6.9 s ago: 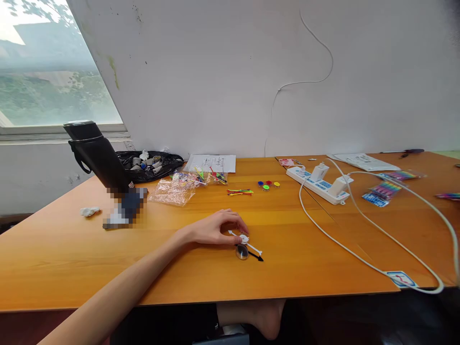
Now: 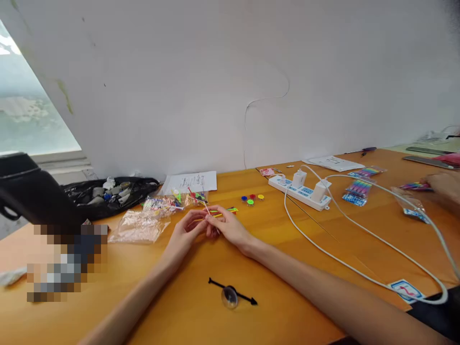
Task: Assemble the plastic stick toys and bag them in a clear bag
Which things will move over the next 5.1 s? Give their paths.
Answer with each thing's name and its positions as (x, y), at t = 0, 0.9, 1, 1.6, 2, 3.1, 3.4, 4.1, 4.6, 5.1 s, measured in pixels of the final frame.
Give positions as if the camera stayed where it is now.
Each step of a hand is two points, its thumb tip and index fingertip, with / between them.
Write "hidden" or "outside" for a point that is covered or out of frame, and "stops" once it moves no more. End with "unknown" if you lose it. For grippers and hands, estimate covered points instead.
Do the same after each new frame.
white plastic arrow: (209, 214) (216, 230) (215, 229) (217, 231) (215, 232) (219, 203) (219, 214) hidden hidden (221, 223)
white round suction base: (213, 222) (213, 228) (212, 226) (213, 229) (212, 232) (200, 225) (197, 223) (208, 226) (212, 223) (222, 211)
left hand: (210, 219)/(210, 216) (214, 226)/(214, 226) (215, 227)/(214, 227) (217, 231)/(215, 234) (216, 231)/(213, 236) (198, 214)/(198, 216) (196, 212)/(197, 217) (204, 219)/(208, 228) (202, 217)/(210, 226) (219, 244)/(219, 241)
right hand: (205, 214)/(204, 213) (212, 221)/(211, 222) (212, 221)/(212, 222) (213, 227)/(217, 230) (214, 227)/(218, 231) (222, 202)/(222, 203) (223, 210)/(221, 213) (208, 234)/(204, 219) (211, 227)/(208, 218) (224, 213)/(221, 206)

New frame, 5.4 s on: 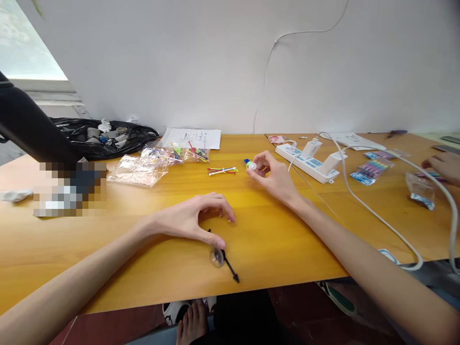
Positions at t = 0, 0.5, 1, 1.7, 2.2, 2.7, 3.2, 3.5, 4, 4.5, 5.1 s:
white round suction base: (252, 166) (254, 167) (259, 169) (267, 173) stops
black plastic arrow: (224, 256) (231, 238) (216, 182) (223, 175) (220, 174) (228, 168) (216, 173) (216, 170) (218, 162) (221, 169) (219, 178)
black round suction base: (218, 257) (225, 235) (214, 181) (220, 175) (217, 177) (210, 183) hidden hidden hidden (191, 168) (208, 169)
left hand: (225, 248)/(235, 224) (229, 256)/(238, 245) (215, 182)/(219, 178) (224, 178)/(222, 178) (222, 178)/(219, 183) (213, 180)/(216, 181) (215, 172)/(210, 175) (209, 168)/(205, 171) (194, 167)/(191, 163) (192, 170)/(189, 163) (211, 172)/(212, 165)
right hand: (248, 171)/(252, 166) (255, 170)/(255, 165) (259, 168)/(262, 167) (221, 174)/(219, 172) (222, 169)/(222, 178) (227, 165)/(223, 164) (220, 173)/(218, 175) (226, 167)/(223, 170) (231, 165)/(229, 166) (233, 170)/(231, 172) (232, 170)/(227, 170)

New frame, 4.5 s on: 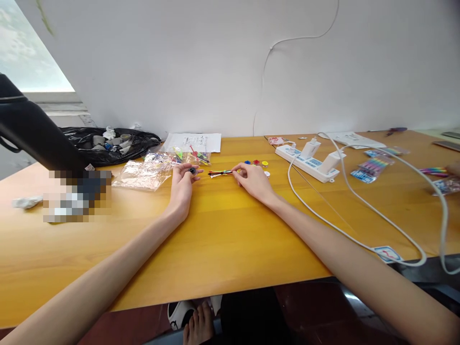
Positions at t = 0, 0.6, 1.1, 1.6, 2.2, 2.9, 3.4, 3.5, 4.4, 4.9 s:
black round suction base: (193, 171) (209, 171) (217, 174) (232, 167) (276, 164) (276, 166) stops
left hand: (193, 173)/(191, 166) (212, 174)/(212, 167) (218, 178)/(215, 170) (206, 174)/(204, 165) (204, 176)/(204, 167) (204, 176)/(205, 168) (202, 178)/(205, 177) (199, 180)/(204, 180) (200, 183)/(207, 186) (201, 183)/(207, 185)
right hand: (234, 172)/(232, 174) (232, 172)/(227, 172) (219, 180)/(215, 171) (229, 170)/(233, 165) (269, 163)/(277, 164) (272, 160)/(274, 161) (242, 169)/(250, 178) (239, 175)/(247, 182) (236, 177)/(241, 184) (236, 177)/(240, 184)

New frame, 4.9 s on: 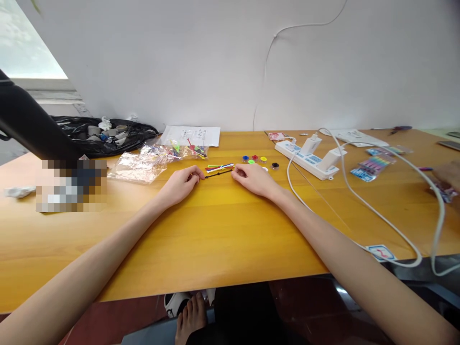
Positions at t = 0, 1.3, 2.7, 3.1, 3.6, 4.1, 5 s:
green round suction base: (252, 162) (226, 164) (215, 178) (214, 176) (209, 170) stops
green plastic arrow: hidden hidden (226, 167) (227, 159) (205, 166) stops
left hand: (197, 176)/(203, 179) (212, 177)/(213, 168) (216, 180)/(217, 177) (215, 177)/(215, 173) (210, 169)/(212, 168) (212, 171)/(212, 165) (212, 169)/(211, 162)
right hand: (233, 172)/(237, 179) (228, 169)/(228, 165) (238, 164)/(235, 166) (239, 162)/(238, 165) (218, 171)/(219, 168) (220, 173)/(219, 172) (218, 174)/(216, 173)

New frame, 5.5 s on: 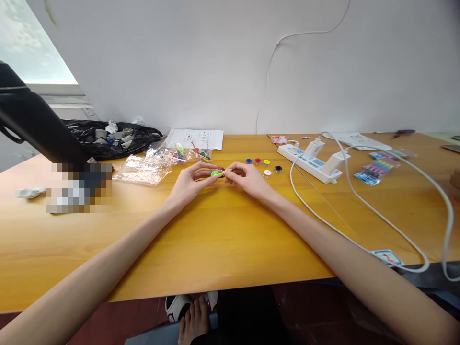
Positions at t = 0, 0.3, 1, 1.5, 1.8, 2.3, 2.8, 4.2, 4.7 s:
white plastic arrow: (227, 172) (227, 172) (227, 172) (227, 172) (227, 172) (227, 172) (227, 172) (222, 166) (219, 168)
white round suction base: (267, 172) (267, 172) (267, 172) (245, 173) (233, 174) (221, 171) (212, 168) (218, 172) (222, 172)
green round suction base: (215, 174) (218, 178) (133, 195) (131, 196) stops
green plastic arrow: (218, 173) (219, 179) (129, 194) stops
left hand: (221, 177)/(220, 170) (224, 181)/(222, 173) (135, 194)/(131, 195) (188, 190)/(185, 188) (238, 176)/(237, 167) (227, 172)/(227, 169) (218, 166)/(219, 165) (225, 172)/(226, 169) (224, 171)/(225, 170)
right hand: (223, 173)/(224, 177) (225, 169)/(223, 173) (224, 178)/(223, 184) (260, 173)/(258, 175) (238, 174)/(233, 171) (231, 178)/(223, 174) (234, 172)/(235, 173) (233, 172)/(231, 171) (229, 172)/(228, 173)

